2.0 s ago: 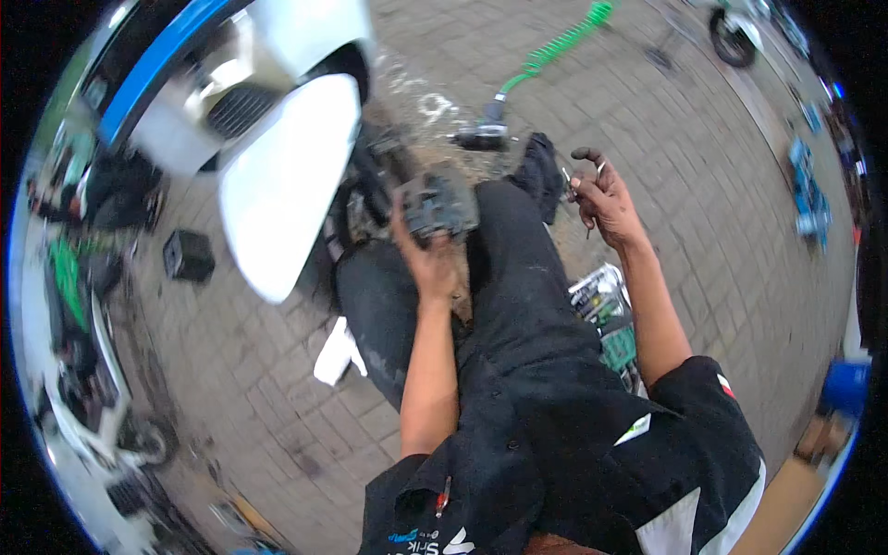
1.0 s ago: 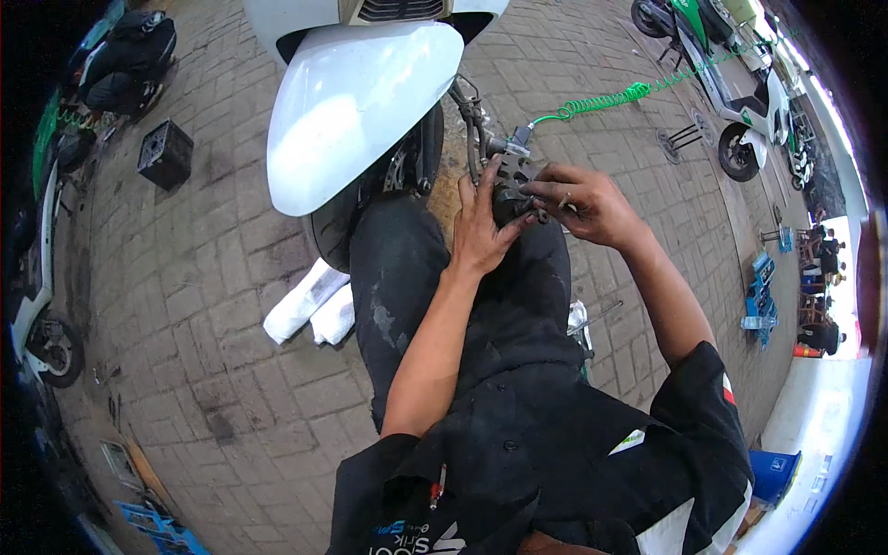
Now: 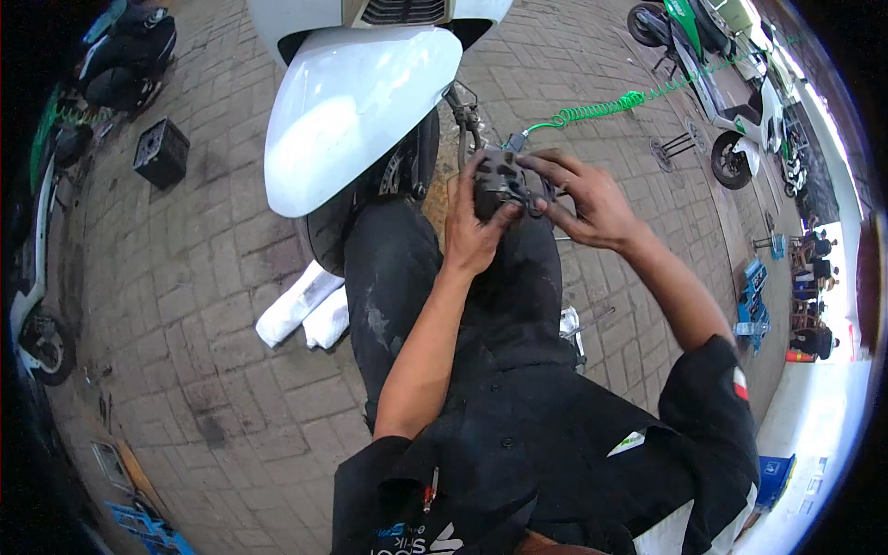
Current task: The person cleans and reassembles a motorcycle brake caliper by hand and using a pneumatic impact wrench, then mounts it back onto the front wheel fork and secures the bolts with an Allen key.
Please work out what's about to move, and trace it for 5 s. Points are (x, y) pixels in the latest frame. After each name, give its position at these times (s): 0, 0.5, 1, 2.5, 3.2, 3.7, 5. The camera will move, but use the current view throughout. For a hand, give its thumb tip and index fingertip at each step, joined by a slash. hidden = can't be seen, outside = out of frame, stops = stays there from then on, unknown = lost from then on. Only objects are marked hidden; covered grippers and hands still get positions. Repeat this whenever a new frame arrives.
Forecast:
dark metal brake caliper: (499, 186) (489, 184) (503, 184) (494, 197) (479, 190) (481, 183) (499, 187)
silver Allen key: (552, 200) (559, 198) (570, 211) (573, 168) (564, 159) (556, 83) (537, 152)
metal brake pad pin: (533, 204) hidden hidden (538, 227) (529, 220) (523, 186) (533, 216)
left hand: (524, 208)/(477, 151) (513, 212)/(466, 149) (511, 217)/(470, 164) (529, 220)/(477, 157) (513, 203)/(463, 153) (521, 203)/(461, 151) (525, 219)/(471, 170)
right hand: (540, 208)/(524, 171) (519, 214)/(515, 174) (523, 226)/(526, 193) (524, 227)/(491, 174) (510, 227)/(480, 172) (528, 173)/(498, 165) (545, 167)/(551, 160)

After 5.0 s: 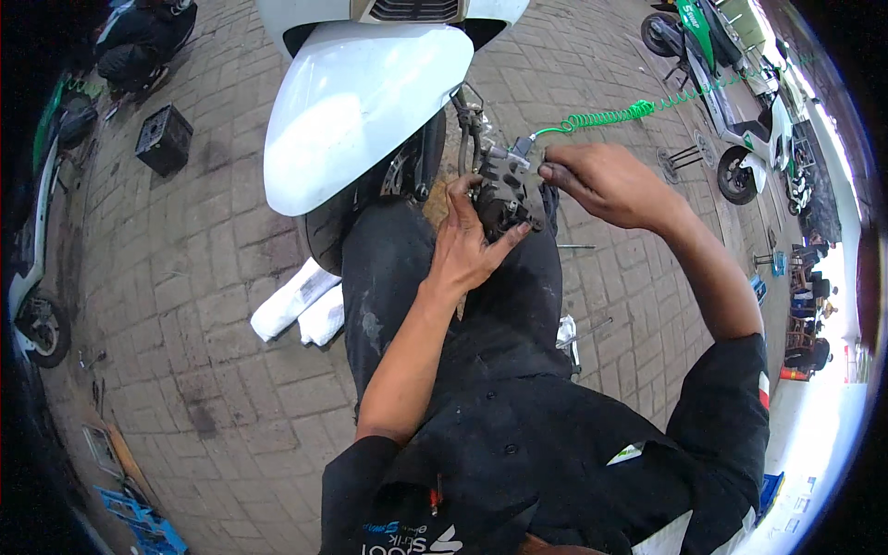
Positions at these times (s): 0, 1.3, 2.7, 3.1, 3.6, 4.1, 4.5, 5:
dark metal brake caliper: (501, 194) (509, 208) (514, 218) stops
silver Allen key: (542, 161) (555, 154) (556, 246) (552, 244) (527, 205) (542, 237) (544, 281) (514, 185)
left hand: (526, 228)/(474, 176) (531, 238)/(489, 180) (517, 247)/(496, 191) stops
right hand: (550, 177)/(556, 170) (559, 215)/(538, 207) (577, 252)/(555, 241) (579, 264)/(551, 260) (556, 233)/(541, 219) (546, 242)/(549, 233) (538, 229)/(546, 254) (529, 231)/(555, 237)

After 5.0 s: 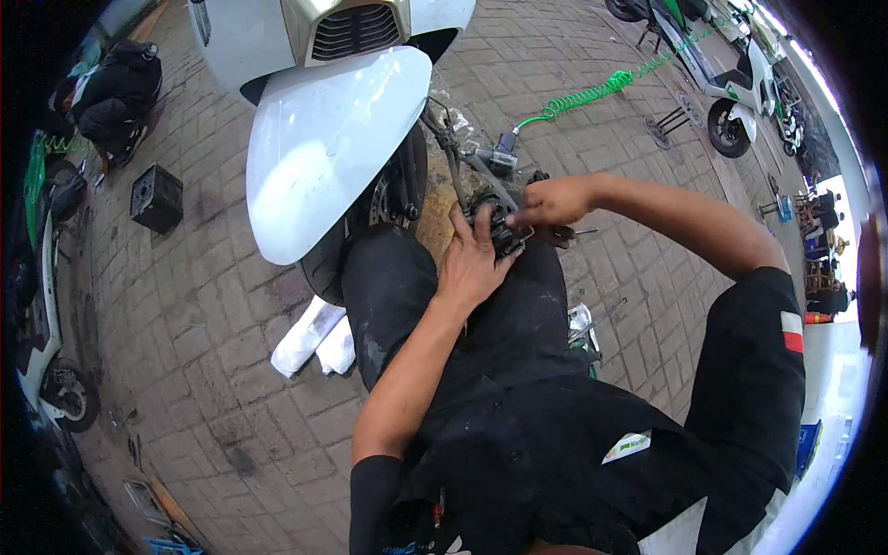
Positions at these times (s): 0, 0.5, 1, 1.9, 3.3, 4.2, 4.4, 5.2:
dark metal brake caliper: (499, 223) (504, 225) (498, 224) (501, 227) (502, 224) (500, 222) (484, 219) (466, 215)
silver Allen key: (499, 191) (568, 234) (527, 269) (505, 212) (550, 299) (460, 327) (492, 322) hidden
left hand: (516, 252)/(488, 201) (520, 252)/(493, 203) (516, 253)/(487, 201) (513, 254)/(484, 203) (511, 252)/(481, 194) (500, 243)/(480, 189) (501, 243)/(472, 191) (439, 245)/(454, 198)
right hand: (521, 236)/(550, 236) (577, 261)/(565, 243) (568, 264)/(554, 254) (565, 235)/(551, 228) (569, 294)/(552, 273) (471, 326)/(478, 299) (511, 314)/(515, 279) (530, 224)/(520, 193)

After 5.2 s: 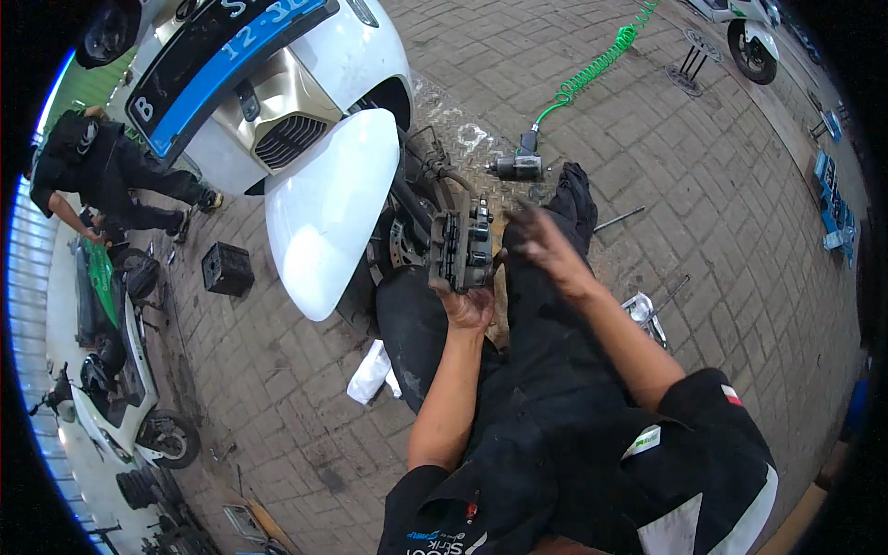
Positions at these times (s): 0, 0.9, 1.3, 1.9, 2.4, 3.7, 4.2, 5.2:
dark metal brake caliper: (462, 247) (483, 245) (482, 244) (485, 245) (474, 166) (446, 169) (434, 199) (445, 203)
left hand: (432, 285)/(454, 230) (420, 221)/(463, 223) (442, 228)/(458, 224) (482, 255)/(466, 220) (338, 215)/(307, 197) (361, 214)/(319, 198) (361, 220)/(318, 204) (338, 219)/(302, 202)
right hand: (528, 239)/(520, 206) (479, 266)/(501, 208) (481, 258)/(501, 204) (499, 238)/(509, 206) (457, 171)/(483, 151) (430, 176)/(444, 162) (426, 192)/(435, 184) (652, 297)/(656, 292)

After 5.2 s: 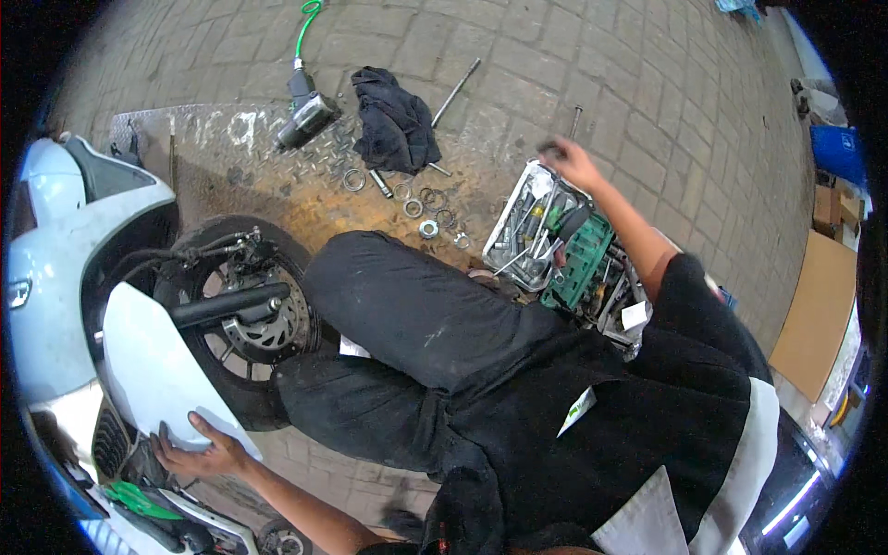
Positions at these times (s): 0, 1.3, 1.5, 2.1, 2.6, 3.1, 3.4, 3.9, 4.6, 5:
dark metal brake caliper: (250, 258) (250, 258) (250, 258) (250, 258) (250, 258) (273, 224) hidden hidden hidden hidden
caliper mounting bolt: hidden hidden hidden (544, 175) (255, 311) (274, 241) (237, 274) (250, 271) (238, 281) (242, 284)
left hand: (186, 411)/(160, 423) (179, 418)/(156, 427) (180, 420)/(157, 430) (188, 414)/(169, 424) (264, 331)/(269, 312) (264, 249)/(279, 214) unknown
right hand: (540, 161)/(542, 149) (540, 198)/(546, 188) (524, 196)/(533, 179) (525, 178)/(528, 171) (268, 328)/(253, 306) (274, 240)/(275, 234) (249, 273)/(243, 258) (254, 271)/(249, 255) (251, 282)/(246, 268) (244, 287)/(241, 273)

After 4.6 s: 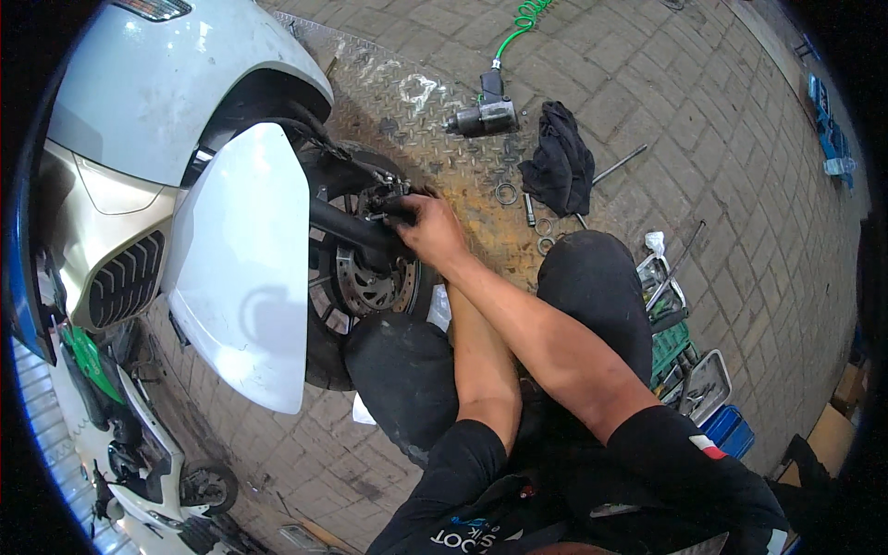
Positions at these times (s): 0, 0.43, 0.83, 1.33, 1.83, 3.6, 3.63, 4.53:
right hand: (392, 225)/(391, 210) (382, 225)/(385, 211) (380, 224)/(385, 212) (376, 218)/(391, 211) (379, 214)/(392, 216) (393, 201)/(406, 202) (399, 198)/(411, 201) (439, 224)/(437, 213)

